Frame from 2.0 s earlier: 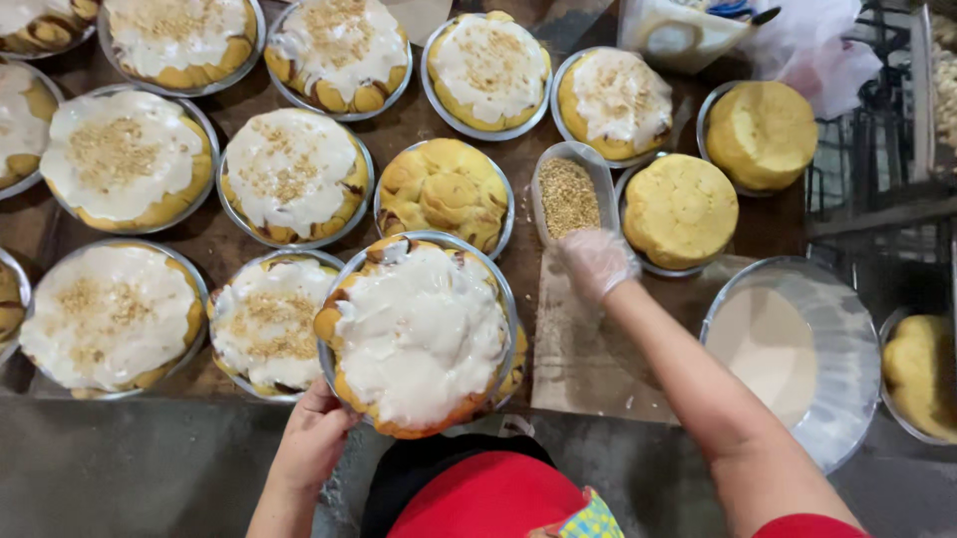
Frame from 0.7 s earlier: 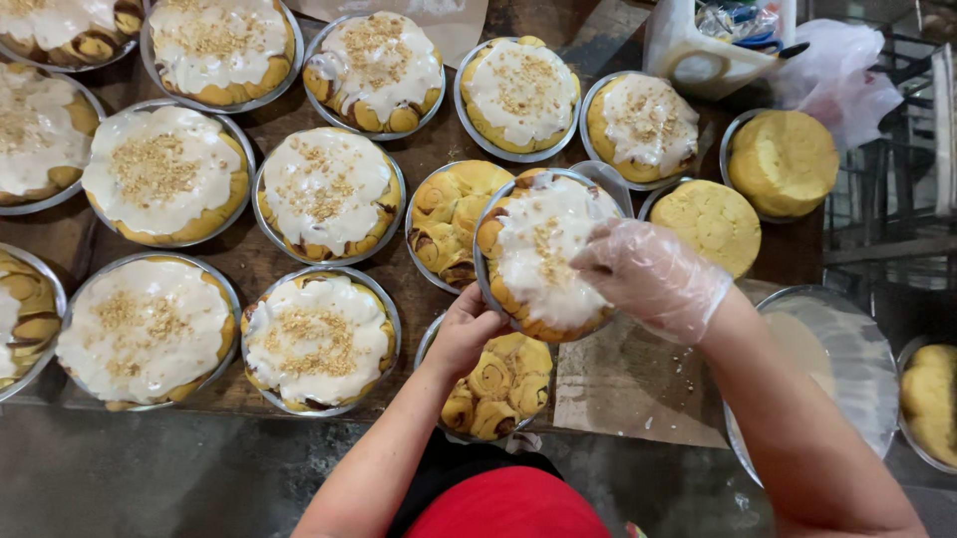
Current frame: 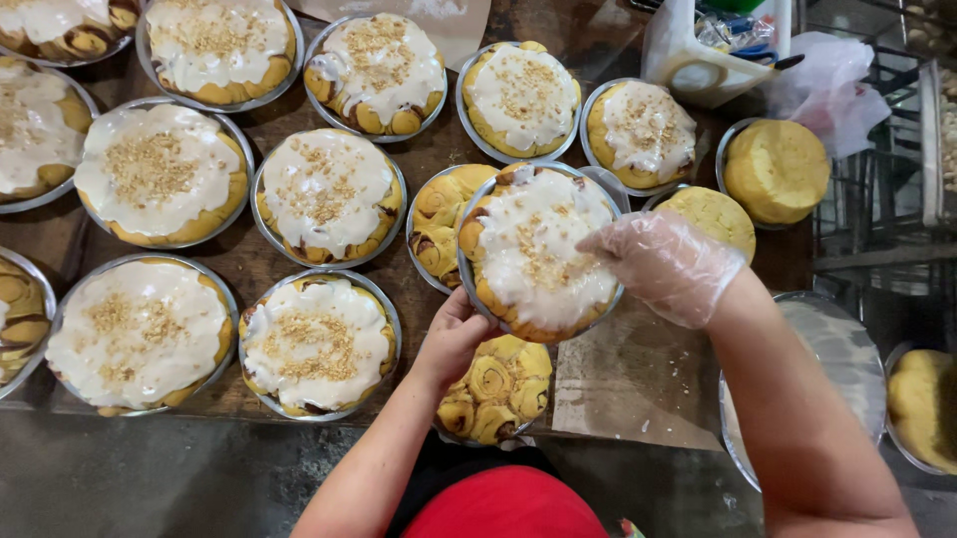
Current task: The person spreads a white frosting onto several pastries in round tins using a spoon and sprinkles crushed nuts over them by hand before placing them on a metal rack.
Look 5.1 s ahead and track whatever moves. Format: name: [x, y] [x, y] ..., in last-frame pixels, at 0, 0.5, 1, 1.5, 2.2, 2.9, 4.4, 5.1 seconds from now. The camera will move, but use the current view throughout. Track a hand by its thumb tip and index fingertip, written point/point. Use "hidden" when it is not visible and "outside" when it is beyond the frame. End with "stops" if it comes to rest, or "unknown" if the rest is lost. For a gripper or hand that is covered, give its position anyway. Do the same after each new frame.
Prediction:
frosted pastry in round tin: [541, 251] [545, 258] [484, 257] [507, 259] [546, 270] [900, 469] hidden hidden
left hand: [491, 318]/[498, 288] [489, 325]/[496, 293] [448, 334]/[444, 305] [461, 332]/[465, 303] [479, 327]/[495, 298] [774, 460]/[812, 439] [605, 478]/[606, 468] [545, 476]/[545, 468]
right hand: [600, 259]/[584, 247] [610, 226]/[591, 190] [563, 222]/[563, 224] [574, 207]/[568, 193] [600, 277]/[581, 245] outside outside [790, 431]/[793, 425]

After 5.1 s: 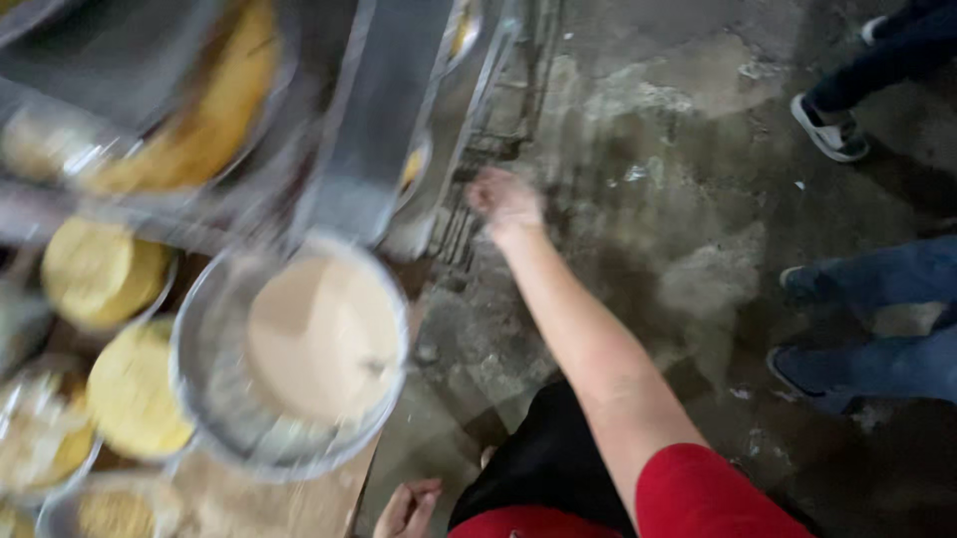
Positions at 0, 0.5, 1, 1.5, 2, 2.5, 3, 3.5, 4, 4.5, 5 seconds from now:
plain yellow cake in round tin: hidden hidden hidden [434, 331] [488, 390] [466, 407] [452, 338] [386, 297] hidden hidden hidden
plain yellow cake in round tin: hidden hidden hidden [539, 209] [600, 234] [556, 209] [457, 181] hidden hidden hidden hidden
left hand: [434, 486]/[436, 475] [391, 300]/[385, 286] [347, 294]/[344, 284] [428, 401]/[420, 386] [448, 453]/[454, 432] [444, 478]/[444, 456] [450, 405]/[443, 392] [388, 331]/[375, 324] [380, 348]/[372, 343] [408, 496]/[402, 491] outside
right hand: [489, 177]/[485, 171] [458, 146]/[461, 129] [454, 143]/[455, 140] [597, 235]/[596, 226] [657, 263]/[656, 258] [590, 235]/[598, 222] [488, 203]/[494, 196] [550, 212]/[536, 213] [558, 203]/[551, 205] [523, 328]/[524, 327] [394, 414]/[382, 407]

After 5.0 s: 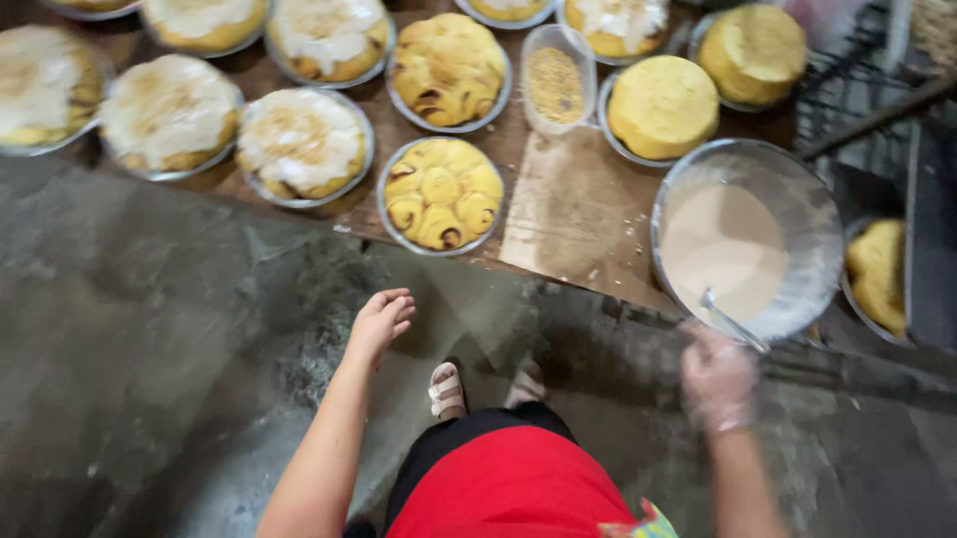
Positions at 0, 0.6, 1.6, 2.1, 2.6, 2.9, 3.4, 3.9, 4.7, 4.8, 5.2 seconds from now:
small swirl pastry in round tin: [441, 196] [469, 165] [554, 194] [517, 190] [508, 207] [512, 211] [509, 224] stops
metal spoon: [730, 318] [715, 267] [685, 218] [539, 145] [528, 163] [543, 160] [543, 163] [558, 174] [678, 251] [672, 253] [586, 172]
left hand: [402, 300]/[407, 293] [410, 247]/[413, 249] [483, 277]/[481, 271] [481, 259]/[484, 253] [464, 253]/[468, 250] [462, 239]/[463, 240] [459, 226]/[462, 226] [472, 199]/[471, 202] [443, 229]/[438, 221] [451, 264]/[450, 259] [496, 261]/[495, 253]
right hand: [692, 346]/[684, 330] [726, 293]/[726, 295] [681, 267]/[676, 262] [562, 219]/[553, 203] [556, 229]/[548, 221] [576, 226]/[570, 212] [569, 219]/[560, 205] [585, 234]/[574, 217] [692, 296]/[686, 283] [683, 298]/[677, 285] [606, 241]/[596, 224]

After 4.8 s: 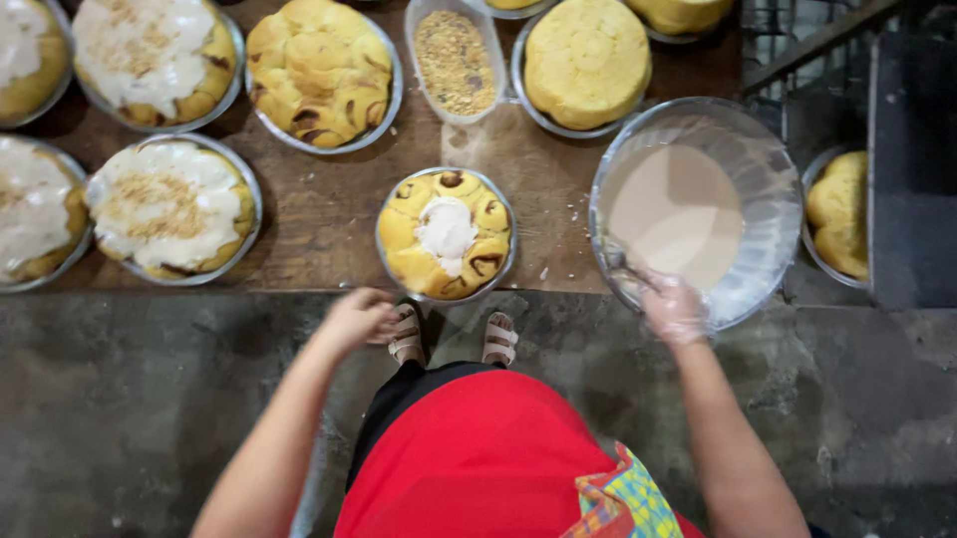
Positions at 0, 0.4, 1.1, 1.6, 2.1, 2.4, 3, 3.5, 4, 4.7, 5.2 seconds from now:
small swirl pastry in round tin: [446, 235] [452, 239] [451, 236] [450, 243] [455, 232] [458, 231] [469, 238] [453, 243] stops
metal spoon: [625, 267] [506, 239] [485, 267] [594, 243] [603, 264] [497, 253] [511, 243] [603, 253] [604, 255] [490, 250] [509, 266]
left hand: [388, 299]/[388, 289] [433, 297]/[432, 282] [433, 277]/[431, 264] [393, 277]/[392, 270] [440, 296]/[440, 284] [453, 285]/[453, 271] [459, 281]/[459, 268] [416, 284]/[415, 271] [438, 303]/[438, 293] [446, 287]/[446, 274] [427, 280]/[426, 270]
right hand: [648, 286]/[641, 270] [547, 267]/[533, 247] [519, 290]/[500, 270] [623, 276]/[613, 264] [624, 290]/[613, 276] [538, 276]/[522, 266] [552, 259]/[533, 243] [637, 287]/[622, 269] [620, 283]/[613, 271] [528, 266]/[505, 256] [544, 294]/[523, 273]

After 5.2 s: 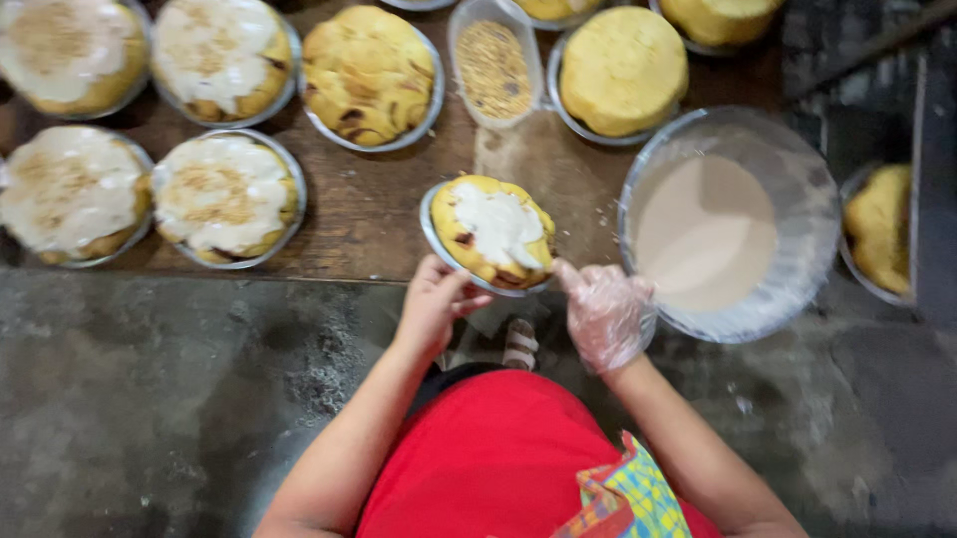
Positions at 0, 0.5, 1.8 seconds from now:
metal spoon: [544, 260] [666, 294] [519, 261]
left hand: [463, 271]/[461, 262] [442, 283]/[439, 272] [483, 276]/[485, 263]
right hand: [577, 290]/[557, 268] [691, 310]/[686, 300] [551, 279]/[530, 260]

